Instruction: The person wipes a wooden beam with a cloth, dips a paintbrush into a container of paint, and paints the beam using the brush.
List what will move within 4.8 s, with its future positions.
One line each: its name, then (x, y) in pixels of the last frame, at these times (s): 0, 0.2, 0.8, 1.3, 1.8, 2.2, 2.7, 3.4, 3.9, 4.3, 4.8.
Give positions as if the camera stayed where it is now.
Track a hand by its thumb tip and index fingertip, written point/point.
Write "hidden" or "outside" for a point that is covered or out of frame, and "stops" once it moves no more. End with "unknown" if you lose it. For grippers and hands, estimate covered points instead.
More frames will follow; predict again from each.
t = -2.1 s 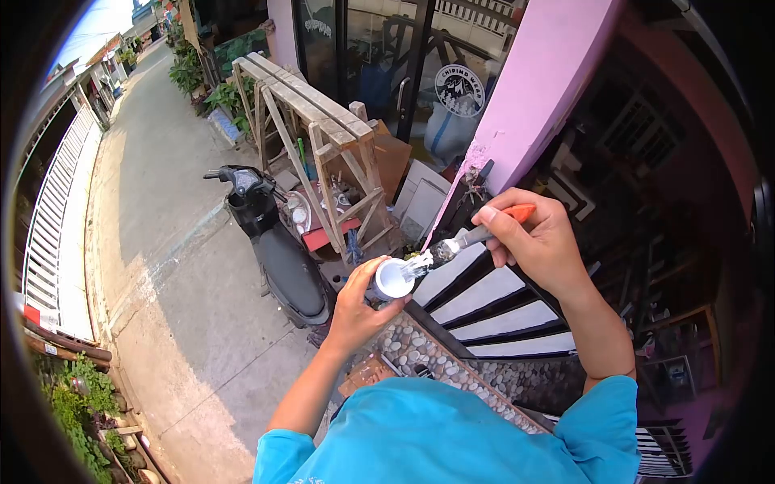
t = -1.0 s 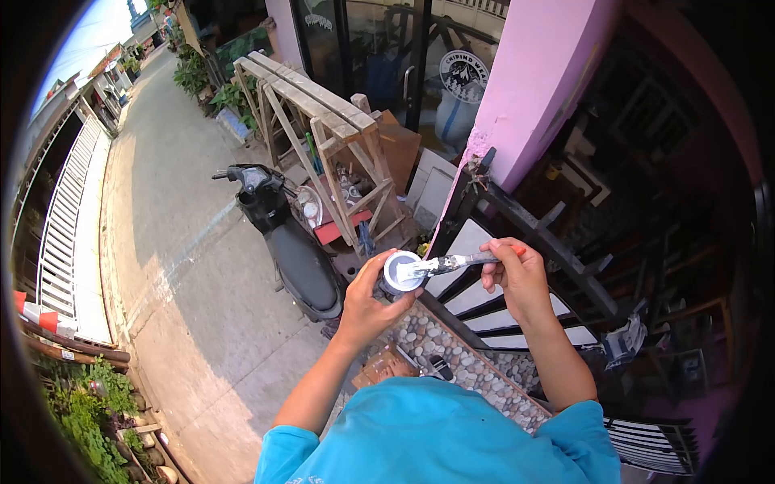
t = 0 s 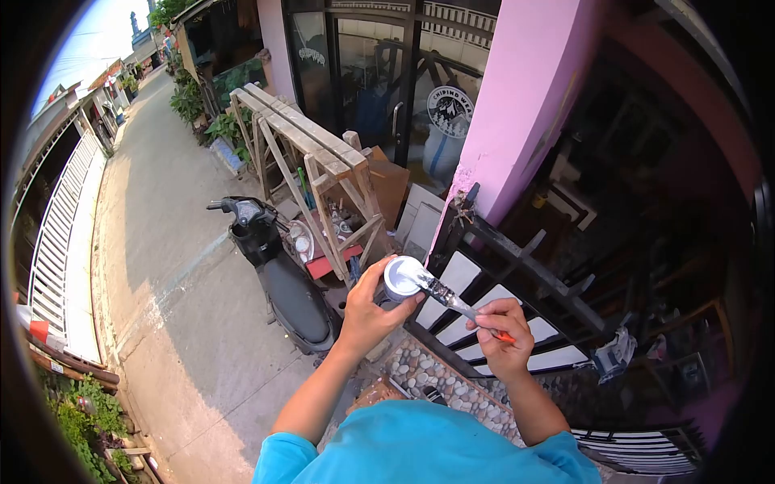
paintbrush with orange-tipped handle: (465, 310) (465, 303) (619, 156) hidden hidden hidden hidden hidden hidden hidden hidden
small container of white paint: (401, 280) (408, 271) (390, 282) (351, 319) (343, 326) (341, 329) (335, 331) (345, 330) (338, 333) stops
left hand: (417, 299)/(397, 261) (425, 291)/(404, 252) (412, 298)/(392, 262) (373, 331)/(351, 303) (365, 338)/(344, 311) (361, 341)/(343, 316) (358, 343)/(338, 319) (366, 344)/(347, 318) (357, 344)/(338, 321) (362, 345)/(342, 318) (363, 348)/(345, 321)
right hand: (478, 331)/(478, 320) (478, 329)/(480, 319) (621, 198)/(628, 182) unknown

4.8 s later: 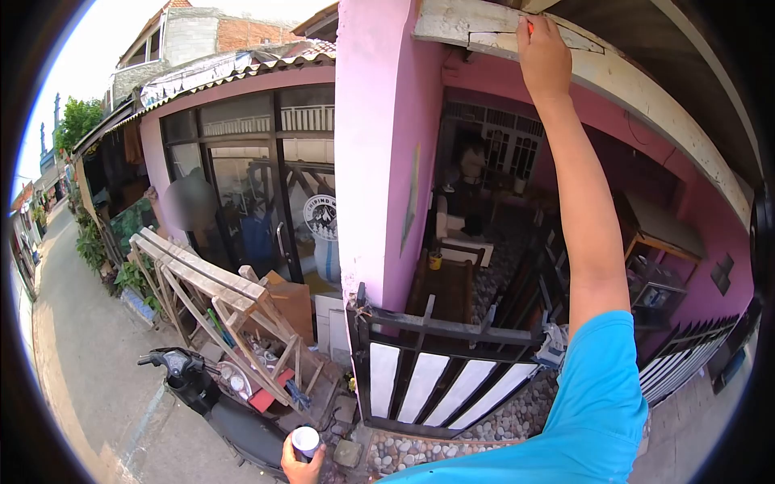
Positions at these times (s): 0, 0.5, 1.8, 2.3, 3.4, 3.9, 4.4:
paintbrush with orange-tipped handle: (528, 24) (469, 13) (442, 4) (518, 21) (590, 40) (575, 48) (581, 36)
small container of white paint: (305, 444) (307, 445) (300, 445) (301, 447) (317, 442) (320, 444) (325, 446)
left hand: (325, 447)/(300, 431) (326, 450)/(302, 437) (320, 448)/(295, 436) (322, 450)/(297, 437) (337, 446)/(312, 431) (339, 449)/(315, 432) (344, 452)/(322, 434)
right hand: (522, 22)/(529, 24) (480, 8)/(482, 18) outside (519, 3)/(524, 14) (599, 42)/(595, 47) (594, 57)/(583, 56) (596, 43)/(583, 39)

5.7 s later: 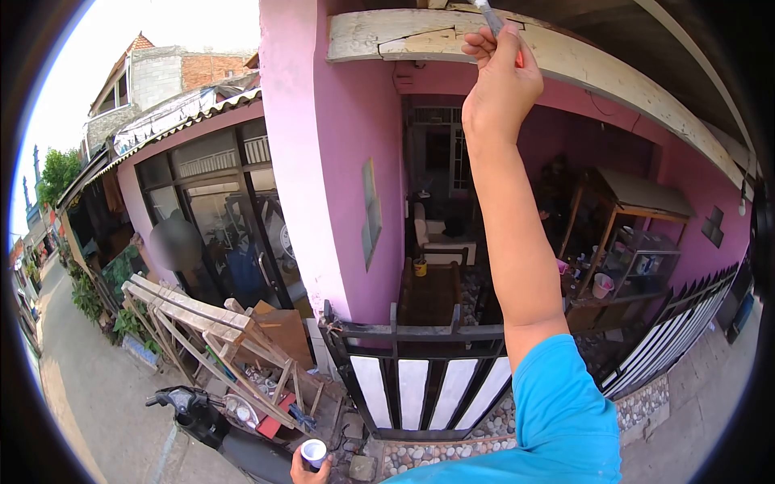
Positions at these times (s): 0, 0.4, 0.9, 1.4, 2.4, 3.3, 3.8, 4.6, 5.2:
paintbrush with orange-tipped handle: (493, 21) (465, 9) (467, 22) (492, 20) outside outside outside (610, 3) (620, 6)
right hand: (515, 28)/(494, 23) (486, 14)/(465, 12) (492, 38)/(473, 35) (518, 34)/(497, 32) outside outside outside outside (618, 2)/outside

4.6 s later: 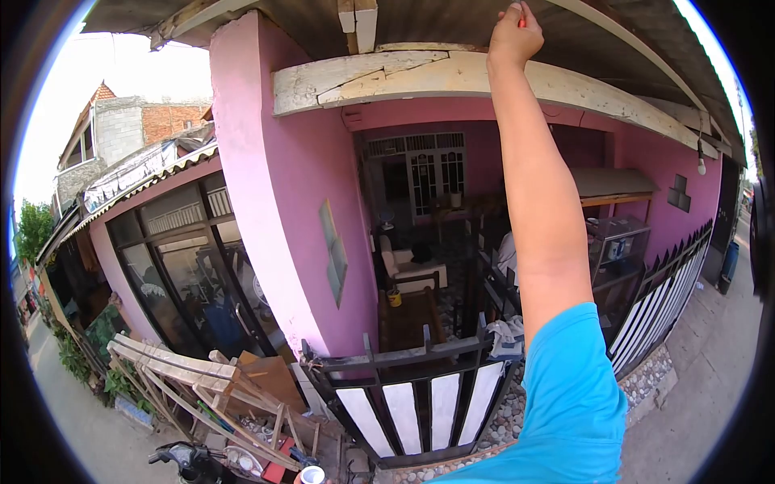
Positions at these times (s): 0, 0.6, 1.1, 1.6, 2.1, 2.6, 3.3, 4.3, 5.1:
paintbrush with orange-tipped handle: (521, 15) (529, 15) (508, 5) (402, 9) (446, 8) (488, 1) (449, 4) (354, 236) (273, 454)
small container of white paint: (312, 477) (320, 472) (316, 475) (314, 480) (317, 476) (318, 477) (314, 476) (302, 476) (287, 472)
left hand: outside/(308, 472) (337, 482)/(315, 469) outside/(312, 470) outside/(308, 476) (333, 483)/(312, 470) outside/(312, 471) (329, 483)/(311, 470) (320, 478)/(292, 467) (305, 476)/(278, 464)
right hand: (518, 3)/outside (526, 11)/(527, 4) (506, 9)/(509, 5) (406, 18)/(409, 9) (449, 16)/(450, 10) (493, 7)/(497, 0) (440, 6)/outside (393, 252)/(381, 242) (269, 449)/(274, 445)

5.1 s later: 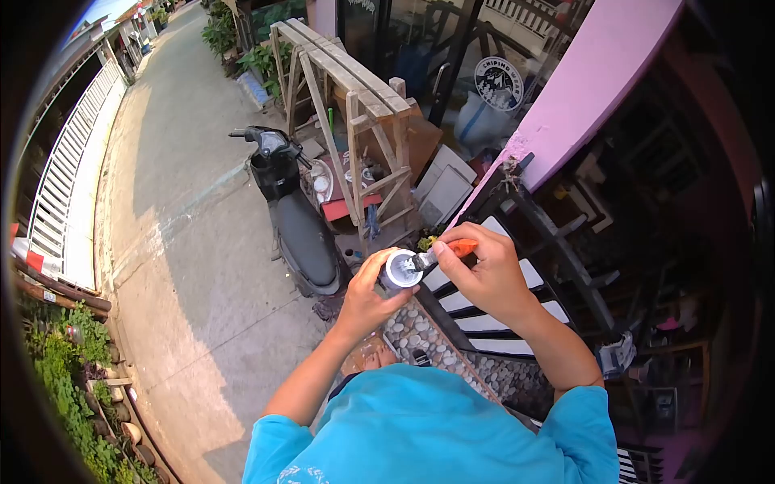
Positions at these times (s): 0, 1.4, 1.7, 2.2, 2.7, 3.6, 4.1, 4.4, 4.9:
paintbrush with orange-tipped handle: (435, 257) (461, 266) (479, 266) (493, 258) (573, 187) hidden hidden hidden hidden
small container of white paint: (401, 271) (416, 267) (422, 263) (438, 254) (418, 258) (341, 280) (352, 275) (365, 279) (368, 287)
left hand: (415, 292)/(402, 254) (428, 286)/(416, 249) (435, 283)/(422, 243) (450, 273)/(436, 230) (437, 276)/(420, 242) (370, 290)/(343, 263) (377, 286)/(350, 258) (389, 291)/(368, 259) (390, 301)/(375, 270)
right hand: (441, 249)/(445, 247) (470, 277)/(465, 264) (492, 281)/(488, 267) (529, 265)/(516, 261) (598, 218)/(586, 198) unknown

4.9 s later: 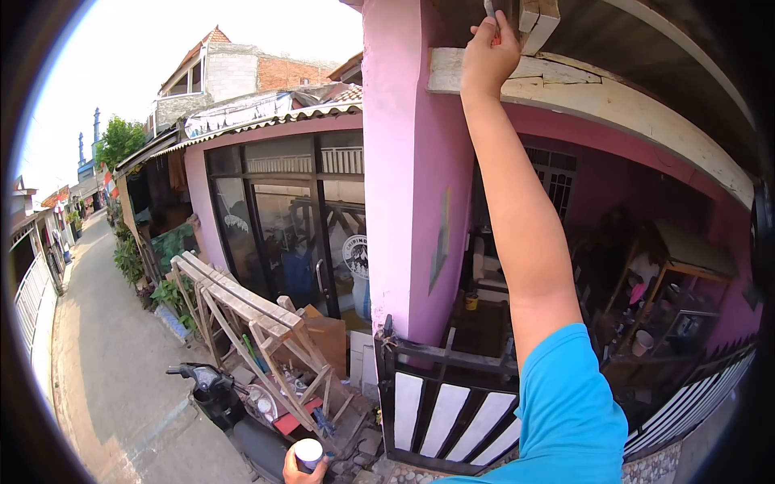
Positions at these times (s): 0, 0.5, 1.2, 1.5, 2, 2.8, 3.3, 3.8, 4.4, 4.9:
paintbrush with orange-tipped handle: (490, 11) (496, 3) outside outside (363, 5) (444, 4) (493, 11) (461, 5) (439, 1) (396, 8)
right hand: (489, 19)/(501, 13) (488, 14)/(500, 6) outside outside (359, 6)/outside (448, 7)/outside (482, 20)/(495, 13) (458, 11)/(472, 0) (436, 3)/outside (395, 19)/(401, 9)

